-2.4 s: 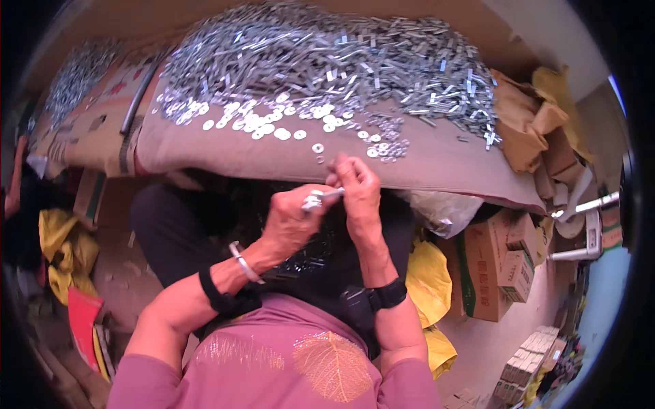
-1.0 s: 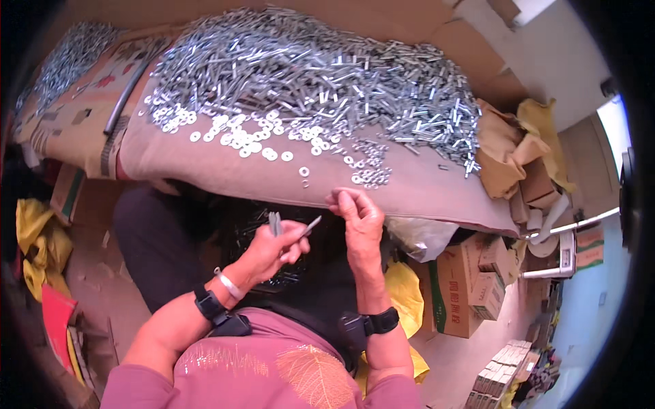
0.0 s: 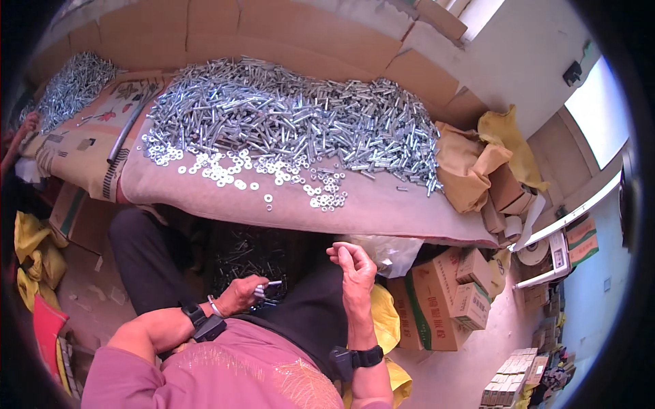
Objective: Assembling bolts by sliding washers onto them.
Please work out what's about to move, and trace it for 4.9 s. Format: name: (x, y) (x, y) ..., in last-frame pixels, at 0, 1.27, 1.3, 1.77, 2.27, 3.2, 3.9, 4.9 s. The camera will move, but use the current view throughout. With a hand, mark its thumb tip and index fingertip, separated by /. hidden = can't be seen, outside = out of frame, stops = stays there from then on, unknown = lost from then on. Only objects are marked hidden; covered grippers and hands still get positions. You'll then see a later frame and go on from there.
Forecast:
bunch of steel bolts: (262, 290) (268, 282) (268, 281) (265, 281) (266, 268) (275, 243) (280, 245) (308, 269)
left hand: (258, 292)/(266, 283) (271, 287)/(272, 293) (270, 286)/(272, 293) (271, 285)/(274, 294) (281, 272)/(284, 284) (290, 251)/(289, 264) (289, 255)/(289, 265) (299, 263)/(303, 259)
right hand: (342, 247)/(336, 243) (222, 315)/(212, 284) (222, 314)/(213, 284) (241, 323)/(224, 290) (229, 322)/(209, 289) (228, 309)/(219, 274) (219, 310)/(206, 287) (207, 293)/(207, 258)

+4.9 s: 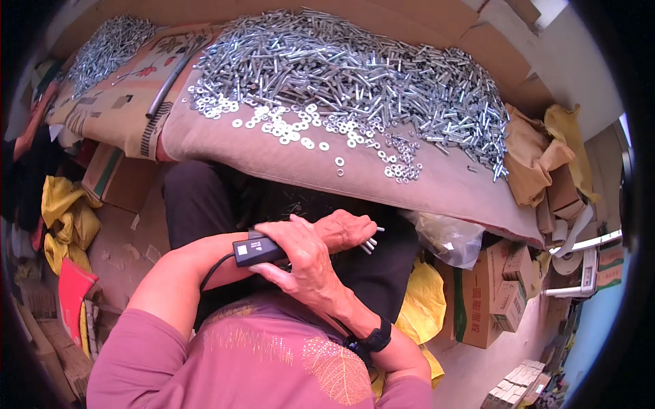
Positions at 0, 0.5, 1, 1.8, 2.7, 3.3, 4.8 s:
bunch of steel bolts: (368, 243) (338, 165) (335, 177) (306, 146) (353, 150) (309, 161) (327, 202)
left hand: (359, 236)/(366, 232) (360, 169)/(364, 173) (357, 185)/(364, 190) (327, 144)/(337, 149) (380, 152)/(387, 155) (334, 163)/(341, 170) (352, 208)/(356, 209)
right hand: (259, 268)/(263, 228) (323, 234)/(325, 219) (354, 223)/(349, 221) (361, 229)/(354, 227) (271, 254)/(260, 238) (380, 206)/(379, 194) (403, 198)/(400, 191)

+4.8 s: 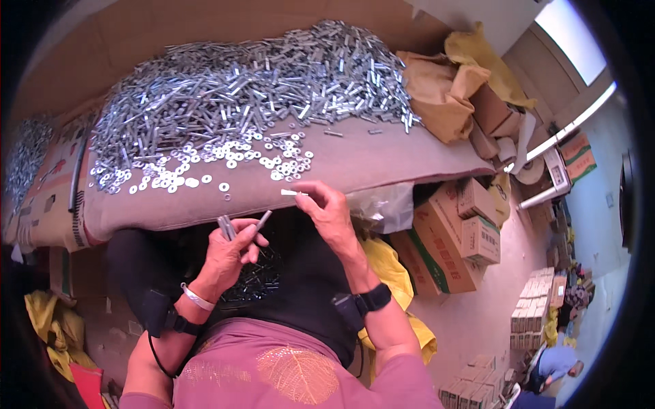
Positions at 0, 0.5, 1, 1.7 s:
short metal sleeve: (291, 192) (281, 222) (283, 223) (285, 230)
left hand: (251, 226)/(259, 223) (256, 239)/(263, 236) (251, 238)/(259, 238) unknown
right hand: (298, 195)/(295, 188) (291, 219)/(285, 213) (293, 219)/(287, 215) (295, 223)/(289, 221)

